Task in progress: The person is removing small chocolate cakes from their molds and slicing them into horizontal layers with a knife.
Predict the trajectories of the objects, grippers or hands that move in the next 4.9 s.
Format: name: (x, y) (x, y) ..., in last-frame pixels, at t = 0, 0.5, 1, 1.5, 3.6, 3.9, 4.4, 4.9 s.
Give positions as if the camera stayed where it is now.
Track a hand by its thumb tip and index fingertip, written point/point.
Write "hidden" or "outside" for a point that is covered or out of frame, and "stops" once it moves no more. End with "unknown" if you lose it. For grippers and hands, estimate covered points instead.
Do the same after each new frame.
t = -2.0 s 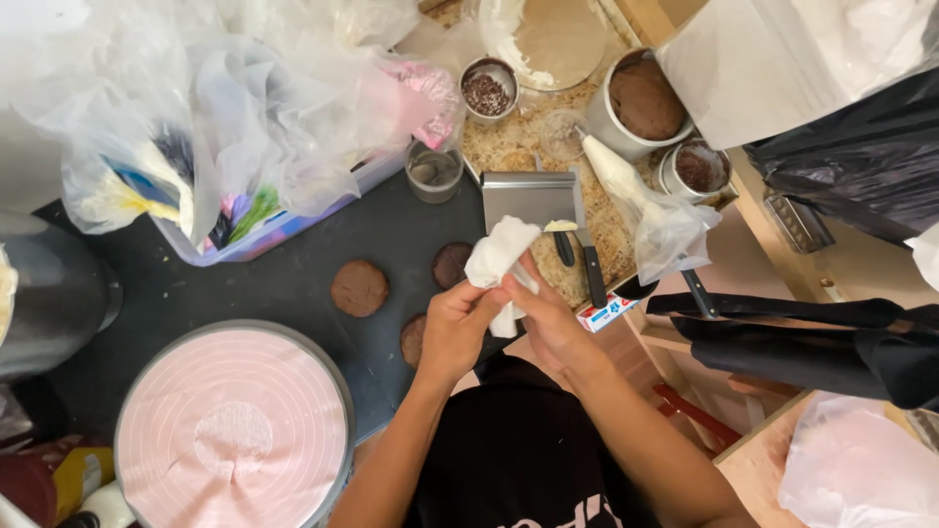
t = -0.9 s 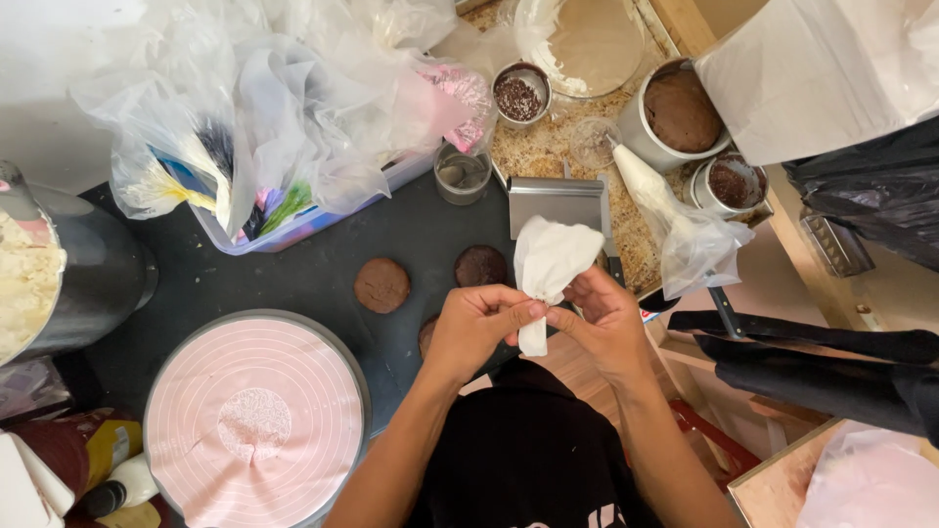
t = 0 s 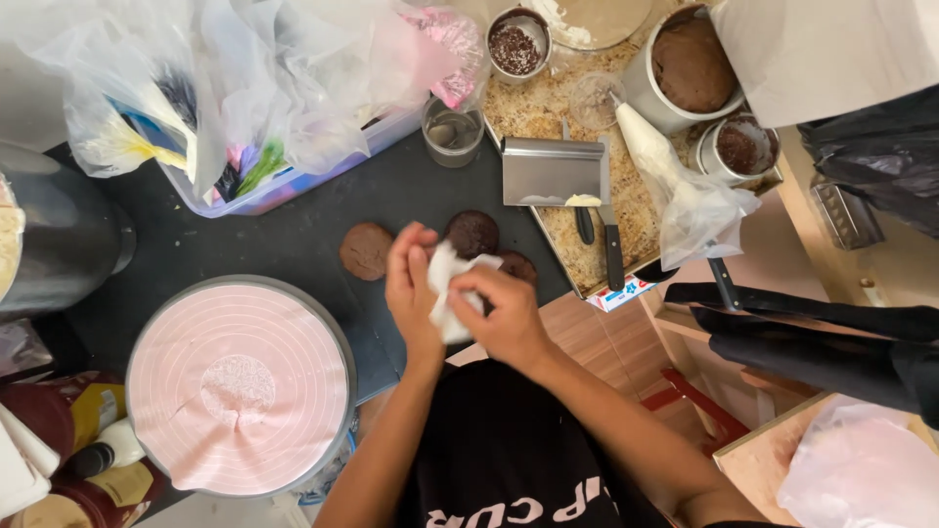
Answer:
white paper tissue: (455, 289) (487, 285) (278, 215) (299, 256) stops
stack of white square cake boards: (19, 459) (19, 459) (19, 459) (19, 459) outside outside outside outside
left hand: (418, 249)/(420, 228) (478, 282)/(477, 276) (282, 218)/(267, 196) (360, 202)/(340, 177) outside (61, 446)/outside (99, 449)/outside (65, 461)/outside
right hand: (448, 304)/(451, 297) (486, 300)/(481, 294) (518, 275)/(507, 241) (659, 224)/(655, 211) (553, 241)/(558, 220) (532, 258)/(533, 237) (433, 279)/(433, 260) (377, 319)/(371, 297)

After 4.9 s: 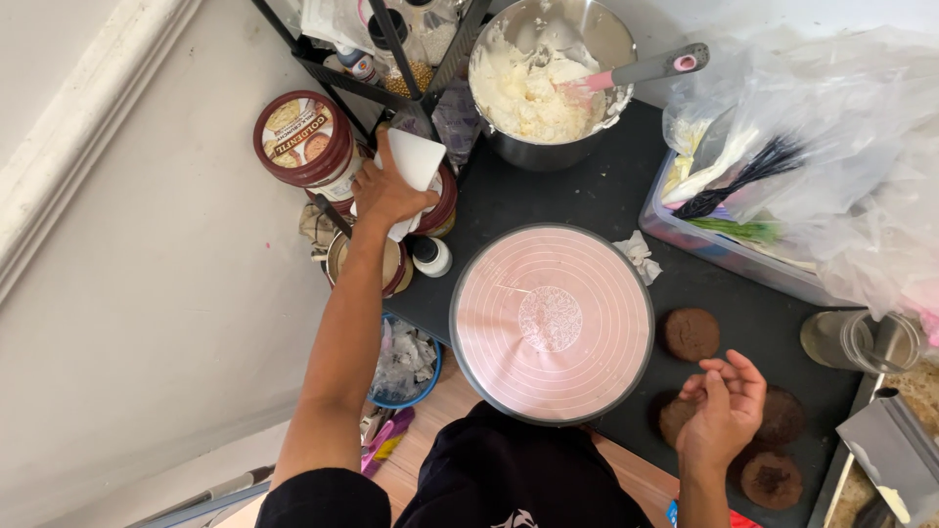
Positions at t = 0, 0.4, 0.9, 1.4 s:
stack of white square cake boards: (405, 176) (392, 179) (392, 171) (519, 265)
left hand: (434, 199)/(377, 124) (426, 209)/(400, 164) (417, 171)/(438, 122) (489, 266)/(438, 193)
right hand: (717, 371)/(733, 355) (715, 363)/(729, 347) (713, 364)/(727, 348) (616, 335)/(627, 295)

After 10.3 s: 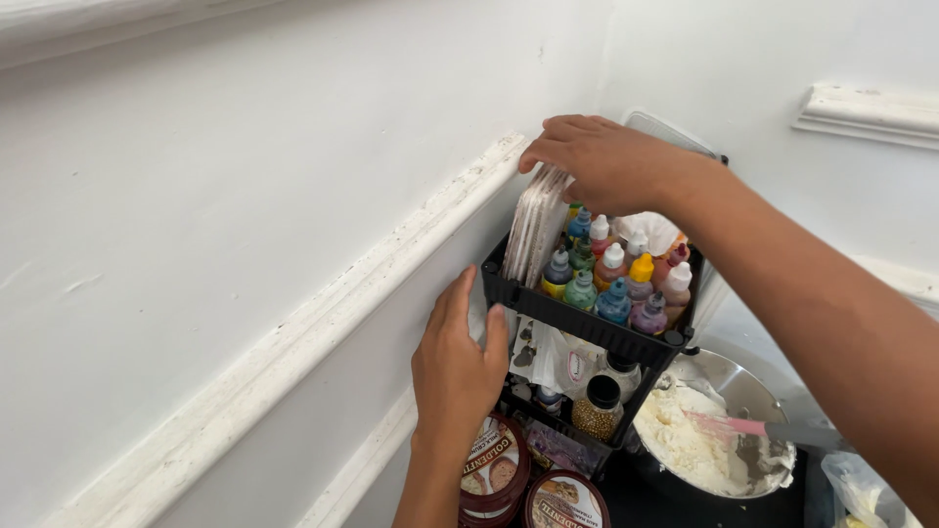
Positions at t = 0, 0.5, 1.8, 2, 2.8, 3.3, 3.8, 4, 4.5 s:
stack of white square cake boards: (537, 224) (547, 207) hidden hidden hidden hidden hidden hidden hidden
left hand: (494, 310)/(469, 267) (536, 241)/(489, 217) (483, 501)/(481, 478) outside outside outside outside outside outside
right hand: (569, 204)/(529, 174) (613, 190)/(585, 152) outside outside outside outside outside outside outside

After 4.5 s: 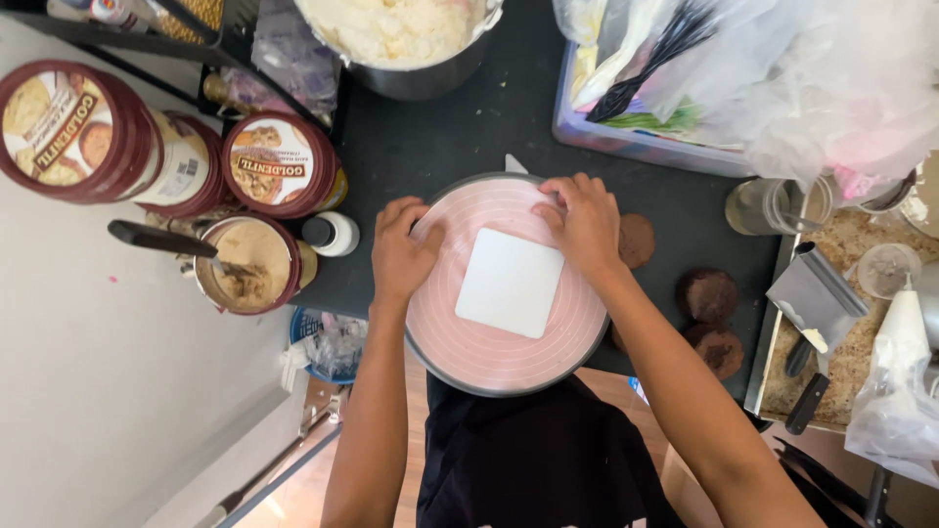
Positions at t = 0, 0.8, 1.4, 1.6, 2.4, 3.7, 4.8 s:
white paper tissue: (515, 166) (515, 166) (515, 166) (515, 166) (515, 166) (573, 154) (700, 189)
pink-topped cake turntable: (506, 285) (511, 260) (503, 248) (500, 244) (506, 253) (434, 294) (520, 253)
black-handled icing spatula: (822, 375) (822, 375) (822, 375) (822, 375) (822, 375) hidden (921, 394)
left hand: (440, 220)/(428, 212) (427, 290)/(407, 293) (421, 266)/(404, 281) (421, 263)/(399, 280) (439, 260)/(398, 226) (339, 307)/(351, 286) (571, 290)/(567, 255)
right hand: (533, 212)/(543, 190) (563, 346)/(570, 321) (537, 361)/(533, 350) (519, 352)/(517, 340) (546, 359)/(542, 314) (574, 173)/(580, 150) (864, 400)/(882, 410)

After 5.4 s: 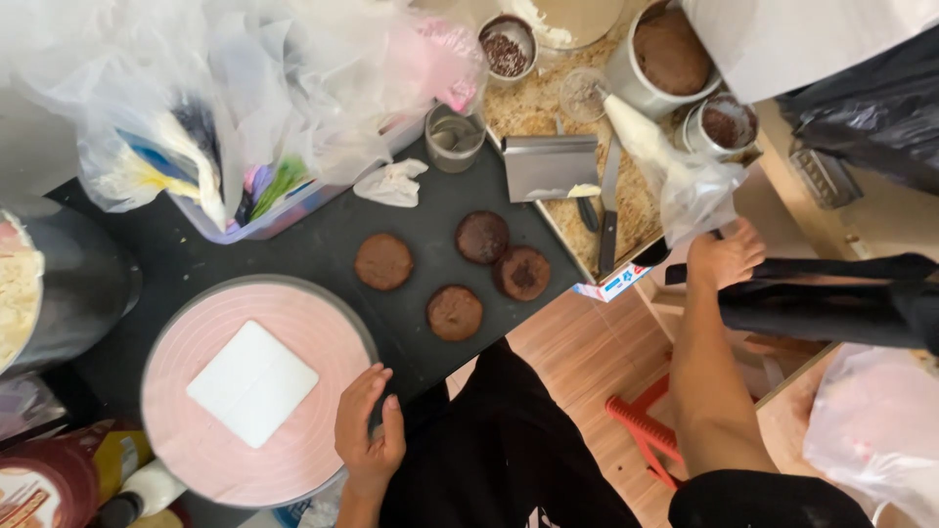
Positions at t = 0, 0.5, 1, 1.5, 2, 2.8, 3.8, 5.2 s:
long black-handled knife: (716, 233) (724, 305) (607, 375) (461, 317) (445, 340) (455, 343) (437, 332) (440, 329)
small round chocolate cake: (453, 312) (453, 312) (413, 351) (396, 363) (391, 350) (393, 351) (388, 354) (380, 349)
left hand: (387, 392)/(380, 376) (416, 334)/(365, 311) (455, 360)/(408, 303) (462, 355)/(409, 311) (448, 334)/(414, 306) (450, 333)/(419, 305) (447, 333)/(415, 305) (449, 324)/(412, 304)
right hand: (714, 235)/(743, 219) (730, 356)/(746, 341) (605, 388)/(601, 381) (510, 366)/(506, 387) (500, 385)/(506, 406) (505, 392)/(515, 410) (484, 367)/(495, 388) (471, 349)/(484, 369)

